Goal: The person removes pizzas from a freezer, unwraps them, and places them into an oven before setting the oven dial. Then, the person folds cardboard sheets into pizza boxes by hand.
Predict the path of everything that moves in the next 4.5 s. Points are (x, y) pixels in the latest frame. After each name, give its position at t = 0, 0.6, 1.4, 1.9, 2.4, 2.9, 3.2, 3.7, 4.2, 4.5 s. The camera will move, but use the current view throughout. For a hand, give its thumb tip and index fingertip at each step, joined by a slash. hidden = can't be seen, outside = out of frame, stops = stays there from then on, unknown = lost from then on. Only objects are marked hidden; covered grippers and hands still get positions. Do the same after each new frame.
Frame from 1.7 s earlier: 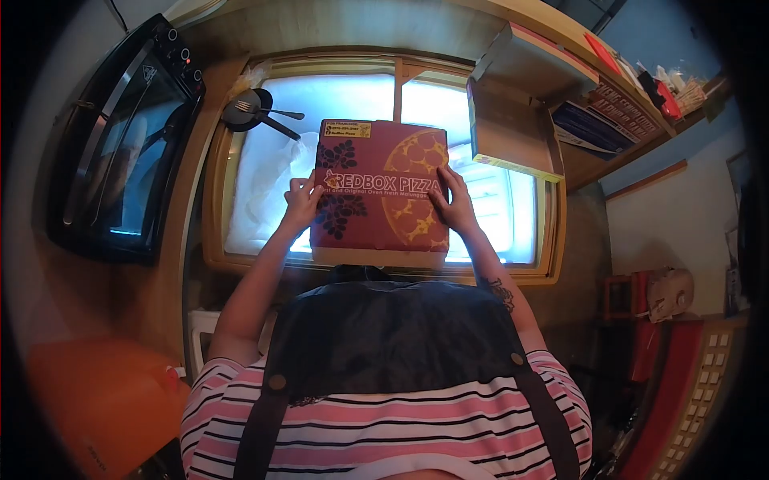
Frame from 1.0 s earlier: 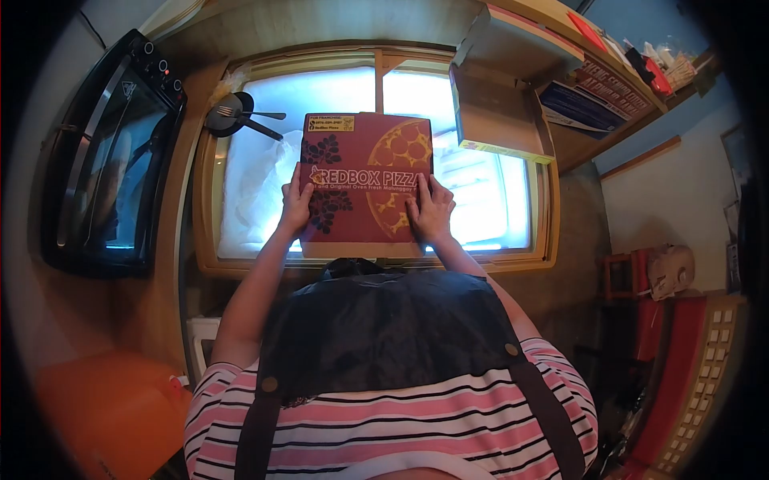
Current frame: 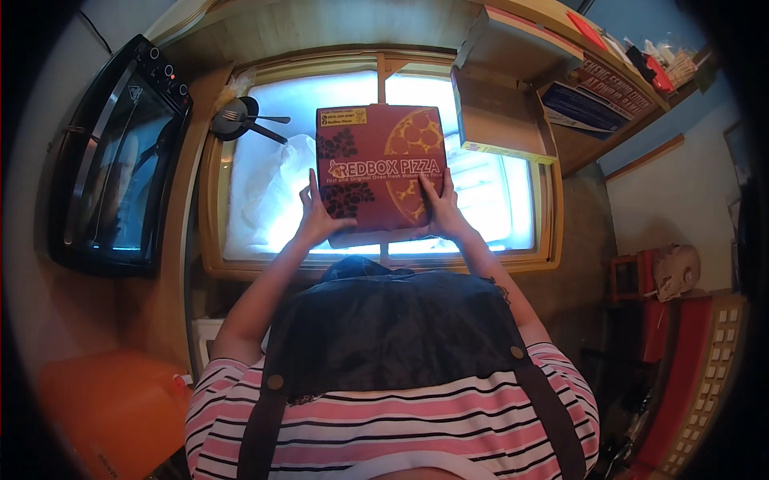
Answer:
red Redbox Pizza cardboard box: (381, 172) (384, 170) (386, 142) (386, 116) (391, 118) (382, 107) (385, 111) (381, 115) (382, 124) (378, 121)
left hand: (353, 220)/(307, 174) (340, 233)/(348, 194) (344, 162)/(346, 144) (360, 20)/(369, 12) (375, 33)/(386, 20) (314, 58)/(279, 58) (343, 78)/(328, 80) (344, 92)/(321, 87) (341, 96)/(322, 92) (328, 99)/(317, 95)
right hand: (414, 235)/(424, 174) (430, 221)/(415, 183) (462, 177)/(453, 161) (445, 192)/(448, 155) (443, 191)/(451, 153) (439, 135)/(459, 111) (425, 80)/(455, 75) (421, 88)/(444, 83) (428, 98)/(433, 96) (439, 107)/(442, 103)

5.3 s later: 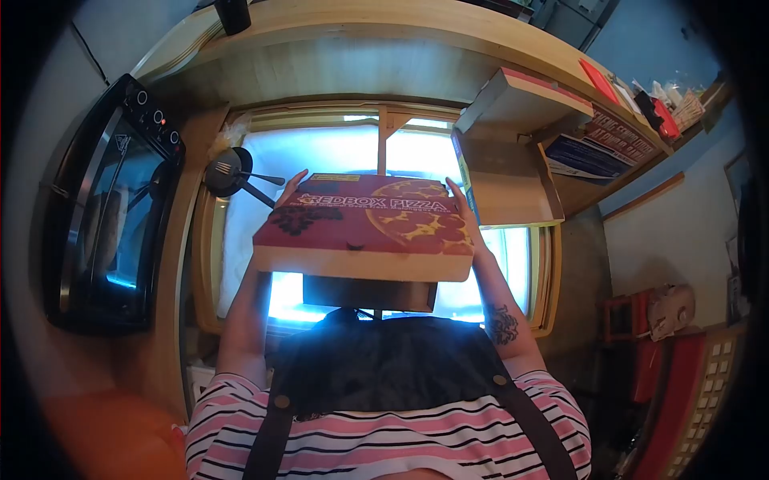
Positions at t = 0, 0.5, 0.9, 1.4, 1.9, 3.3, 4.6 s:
red Redbox Pizza cardboard box: (368, 234) (375, 226) (367, 244) (367, 237) (369, 238) (396, 188) (361, 160)
left hand: (311, 209)/(313, 181) (323, 215)/(314, 167) (309, 237)/(305, 198) (318, 221)/(307, 191) (321, 217)/(308, 187) (328, 214)/(335, 194) (332, 63)/(310, 30)
right hand: (432, 222)/(443, 186) (436, 220)/(436, 186) (428, 237)/(441, 208) (425, 222)/(440, 196) (422, 219)/(440, 190) (464, 213)/(446, 196) (438, 207)/(450, 190)

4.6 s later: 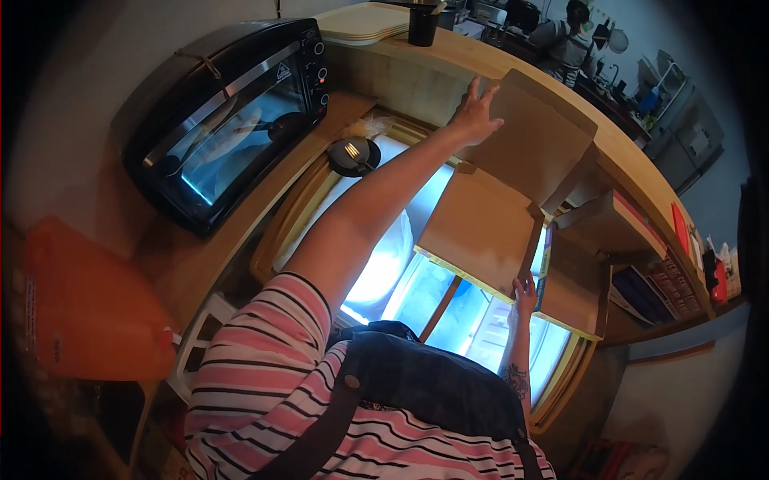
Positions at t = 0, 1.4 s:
left hand: (500, 122)/(495, 86) (399, 388)/(405, 384)
right hand: (515, 279)/(529, 270) (418, 374)/(424, 357)

